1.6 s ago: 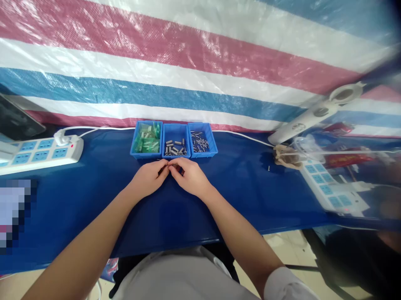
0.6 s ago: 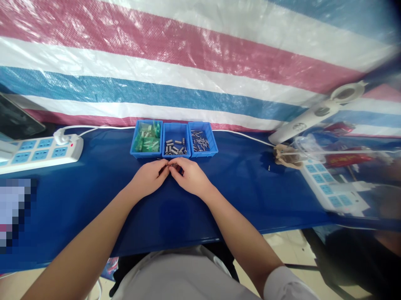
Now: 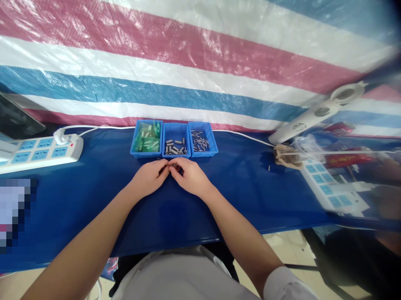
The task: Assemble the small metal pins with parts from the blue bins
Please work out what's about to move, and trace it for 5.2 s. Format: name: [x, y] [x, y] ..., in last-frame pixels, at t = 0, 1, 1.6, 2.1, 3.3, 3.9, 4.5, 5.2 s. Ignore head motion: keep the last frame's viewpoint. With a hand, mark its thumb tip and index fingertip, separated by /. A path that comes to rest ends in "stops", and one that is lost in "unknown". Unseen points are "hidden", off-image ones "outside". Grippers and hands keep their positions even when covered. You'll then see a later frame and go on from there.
left hand: [170, 168]/[170, 171] [169, 167]/[169, 171] [169, 167]/[170, 170] [169, 167]/[170, 170] [168, 164]/[168, 166] [166, 162]/[166, 167] [165, 163]/[163, 170] [167, 163]/[167, 161]

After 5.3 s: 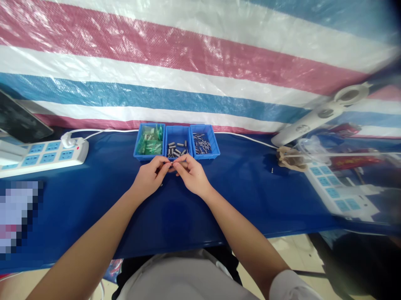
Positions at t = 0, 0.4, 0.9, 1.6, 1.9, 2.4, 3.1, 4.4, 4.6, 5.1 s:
right hand: [174, 163]/[175, 164] [175, 161]/[175, 175] [185, 150]/[182, 169] [176, 169]/[174, 167] [178, 169]/[176, 167] [179, 170]/[178, 169] [174, 171]/[172, 171] [179, 163]/[176, 160] stops

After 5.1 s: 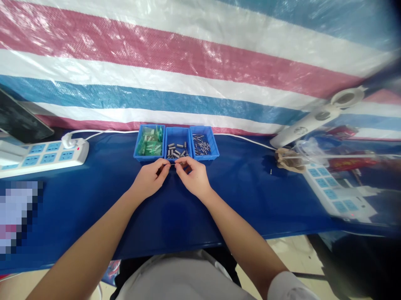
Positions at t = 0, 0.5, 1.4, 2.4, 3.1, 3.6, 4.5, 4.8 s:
right hand: [177, 165]/[175, 163] [177, 166]/[175, 163] [175, 170]/[171, 169] stops

